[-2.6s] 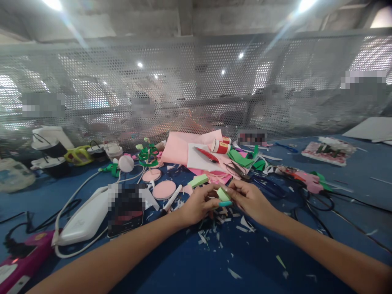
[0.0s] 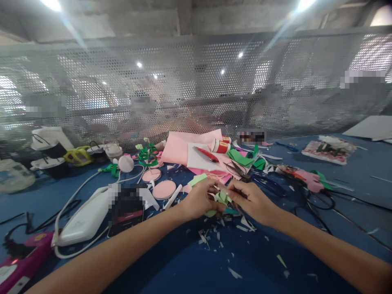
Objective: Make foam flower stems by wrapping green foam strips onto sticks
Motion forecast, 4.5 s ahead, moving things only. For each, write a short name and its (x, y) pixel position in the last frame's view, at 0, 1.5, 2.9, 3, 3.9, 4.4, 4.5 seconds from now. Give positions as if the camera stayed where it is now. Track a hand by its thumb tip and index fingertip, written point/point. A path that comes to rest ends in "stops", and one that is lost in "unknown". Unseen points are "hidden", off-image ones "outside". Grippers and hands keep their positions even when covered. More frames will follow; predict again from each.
light green foam strip: (222, 198) (225, 190) (217, 192) (216, 192) (222, 187) (227, 193) (228, 194)
teal pen-like stick: (229, 212) (218, 184) (228, 201) (228, 200) (228, 192) (222, 187) (223, 188)
left hand: (229, 212)/(226, 193) (221, 183)/(218, 197) (229, 201)/(228, 197) (227, 200)/(227, 196) (231, 191)/(231, 190) (227, 187)/(229, 195) (229, 188)/(230, 195)
right hand: (224, 193)/(231, 201) (228, 183)/(233, 194) (223, 189)/(234, 197) (222, 189)/(234, 197) (227, 183)/(233, 193) stops

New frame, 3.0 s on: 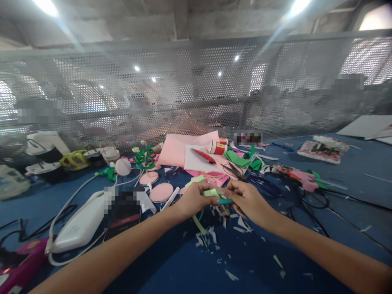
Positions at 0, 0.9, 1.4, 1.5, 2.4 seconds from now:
light green foam strip: (212, 194) (217, 189) (222, 195) stops
teal pen-like stick: (224, 202) (223, 193) (217, 189) (218, 190) (224, 203)
left hand: (223, 202)/(222, 197) (226, 192)/(226, 192) (222, 189)/(224, 197) (224, 190)/(225, 197) (226, 202)/(225, 205)

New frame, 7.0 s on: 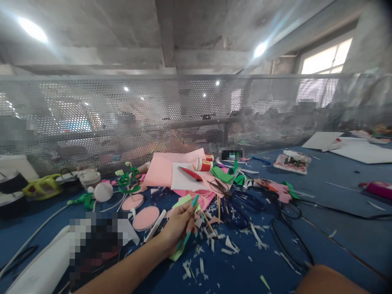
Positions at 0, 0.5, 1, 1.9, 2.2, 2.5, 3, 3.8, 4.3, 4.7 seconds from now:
light green foam strip: (179, 252) (180, 251) (181, 243) (198, 249) (198, 253) (198, 251) (199, 247) (201, 239) (202, 238) (204, 216)
teal pen-like stick: (194, 204) (195, 204) (192, 198) (203, 214) (202, 215) (200, 212) (202, 215) (206, 215) (203, 213) (215, 233)
left hand: (198, 203)/(198, 216) (199, 203)/(199, 216) (196, 199)/(195, 210) (207, 213)/(207, 228) (206, 214)/(206, 228) (205, 214)/(206, 226) (206, 214)/(206, 222) (203, 215)/(204, 216) (203, 213)/(204, 219) (217, 233)/(214, 220)

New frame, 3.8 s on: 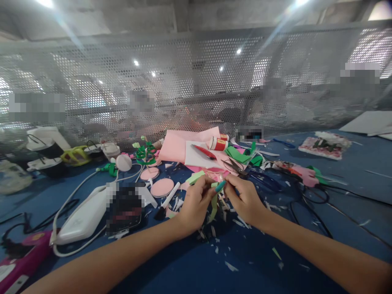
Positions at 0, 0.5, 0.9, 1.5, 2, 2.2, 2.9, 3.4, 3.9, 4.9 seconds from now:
light green foam strip: (214, 207) (214, 207) (218, 188) (216, 186) (219, 182) (210, 198) (180, 233) (221, 184) (219, 185) (206, 218)
teal pen-like stick: (219, 187) (217, 185) (229, 203) (219, 182) (215, 177) (218, 179) (222, 185) (224, 188) (224, 189) (220, 179)
left hand: (217, 187)/(217, 188) (217, 185)/(217, 191) (232, 203)/(228, 192) (221, 183)/(228, 187) (218, 178)/(220, 192) (225, 179)/(225, 191) (221, 185)/(220, 192) (223, 186)/(220, 195) (226, 187)/(223, 202) (220, 181)/(222, 195)

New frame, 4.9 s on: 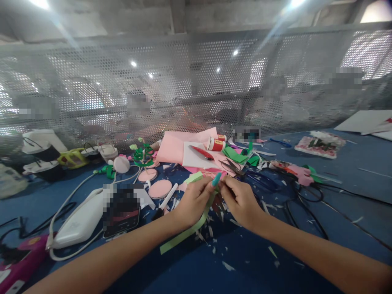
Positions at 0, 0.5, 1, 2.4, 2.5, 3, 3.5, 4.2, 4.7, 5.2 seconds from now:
light green foam strip: (202, 219) (208, 218) (228, 215) (240, 215) (241, 219) (242, 226) (239, 226) (239, 229) (239, 228) (248, 216)
teal pen-like stick: (216, 180) (209, 175) (204, 176) (214, 197) (213, 197) (214, 198) (217, 206) (211, 189) (209, 192) (212, 185)
left hand: (216, 182)/(218, 196) (215, 175)/(217, 182) (210, 177)/(211, 181) (211, 193)/(212, 181) (211, 193)/(212, 181) (212, 194)/(214, 187) (216, 204)/(211, 181) (212, 192)/(213, 196) (212, 196)/(209, 196) (210, 189)/(207, 193)
right hand: (220, 184)/(223, 195) (223, 175)/(223, 184) (208, 188)/(208, 185) (209, 190)/(215, 193) (210, 192)/(216, 193) (215, 190)/(217, 190) (217, 193)/(213, 189) (217, 200)/(211, 195) (217, 203)/(210, 193) (208, 190)/(217, 194)

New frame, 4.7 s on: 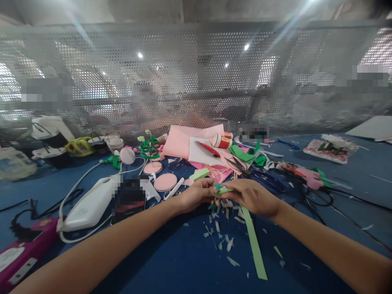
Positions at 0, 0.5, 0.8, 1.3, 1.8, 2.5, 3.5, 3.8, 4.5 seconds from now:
light green foam strip: (249, 225) (259, 214) (266, 207) (261, 207) (222, 196) (260, 207) (261, 210) (225, 196) (228, 194)
teal pen-like stick: (218, 187) (221, 181) (222, 188) (224, 186) (223, 186) (221, 182) (226, 191) (222, 186) (226, 190)
left hand: (222, 191)/(217, 192) (219, 185)/(215, 188) (222, 189)/(218, 193) (221, 188)/(217, 192) (222, 189)/(219, 193) (221, 185)/(215, 193) (227, 193)/(215, 202) (225, 188)/(213, 198) (227, 193)/(214, 201)
right hand: (227, 198)/(220, 189) (217, 185)/(225, 190) (228, 201)/(239, 209) (224, 201)/(225, 202) (222, 204)/(216, 202) (221, 193)/(224, 199) (222, 206)/(218, 207) (223, 208)/(215, 203) (219, 206)/(219, 206)

